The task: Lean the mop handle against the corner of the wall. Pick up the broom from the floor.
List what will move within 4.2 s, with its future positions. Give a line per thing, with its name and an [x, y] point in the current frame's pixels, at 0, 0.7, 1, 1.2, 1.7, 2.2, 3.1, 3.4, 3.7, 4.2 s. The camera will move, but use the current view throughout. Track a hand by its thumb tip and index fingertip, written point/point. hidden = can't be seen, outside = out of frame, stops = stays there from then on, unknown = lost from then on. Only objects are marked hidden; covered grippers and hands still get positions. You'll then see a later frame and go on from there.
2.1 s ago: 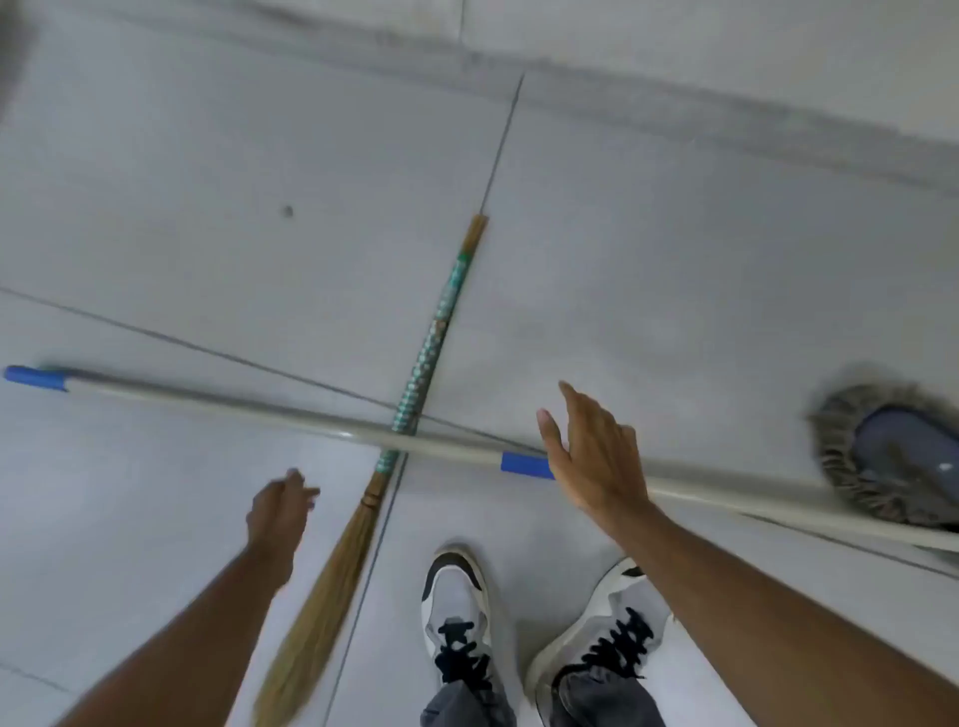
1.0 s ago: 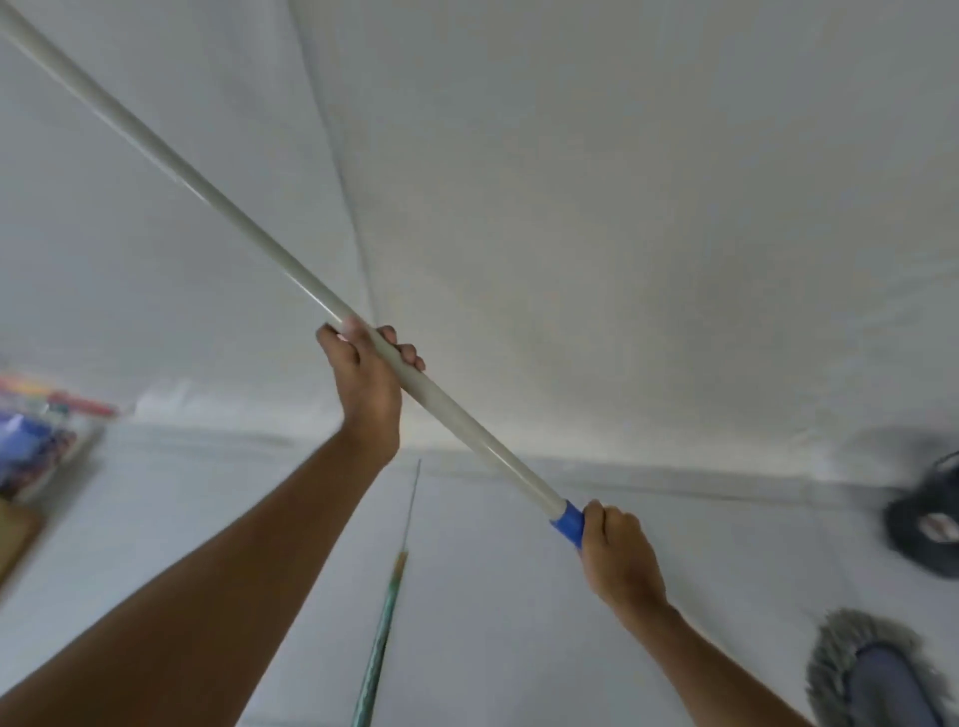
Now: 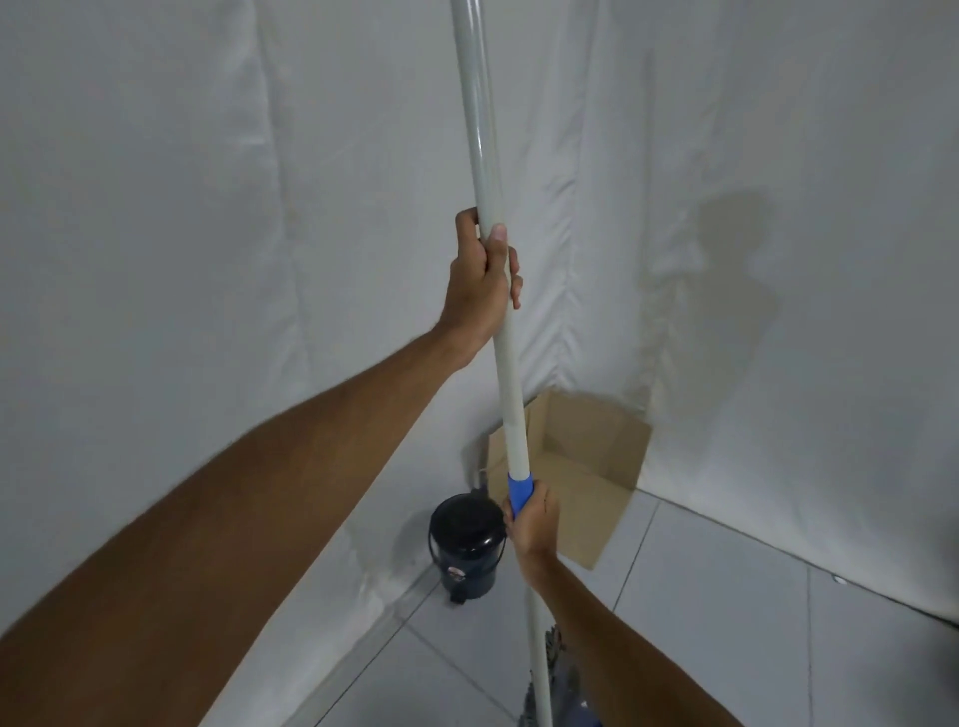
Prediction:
flat mop with white and blue handle: [520, 492] [579, 378] [584, 353] [581, 341] [560, 337] [552, 350] [536, 329] [539, 355] stops
left hand: [502, 226]/[505, 232] [602, 228]/[603, 226] [599, 226]/[599, 223] [590, 230]/[589, 227] [566, 250]/[565, 248] [554, 279]/[553, 279] [522, 277]/[515, 278] [504, 274]/[485, 272] [489, 313]/[464, 303] [575, 559]/[584, 593]
right hand: [527, 481]/[516, 498] [582, 374]/[570, 384] [578, 346]/[575, 358] [576, 335]/[576, 336] [557, 338]/[554, 340] [550, 335]/[548, 338] [527, 286]/[520, 278] [512, 269]/[504, 254] [486, 284]/[471, 257] [514, 492]/[457, 445]

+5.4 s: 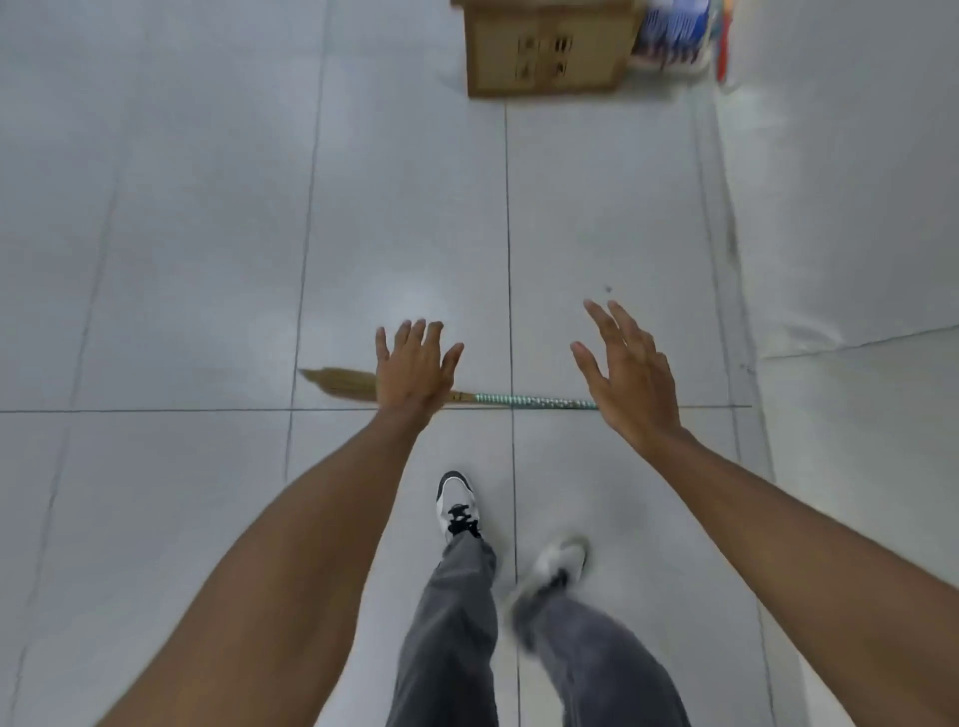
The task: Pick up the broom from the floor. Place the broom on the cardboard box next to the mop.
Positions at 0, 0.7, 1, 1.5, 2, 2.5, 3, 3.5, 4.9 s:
grass broom with green striped handle: [479, 399] [486, 392] [533, 302] hidden hidden hidden hidden hidden outside
left hand: [459, 346]/[441, 332] [447, 397]/[455, 388] [488, 285]/[496, 288] unknown
right hand: [572, 345]/[584, 307] [549, 402]/[545, 392] [621, 316]/[616, 305] unknown

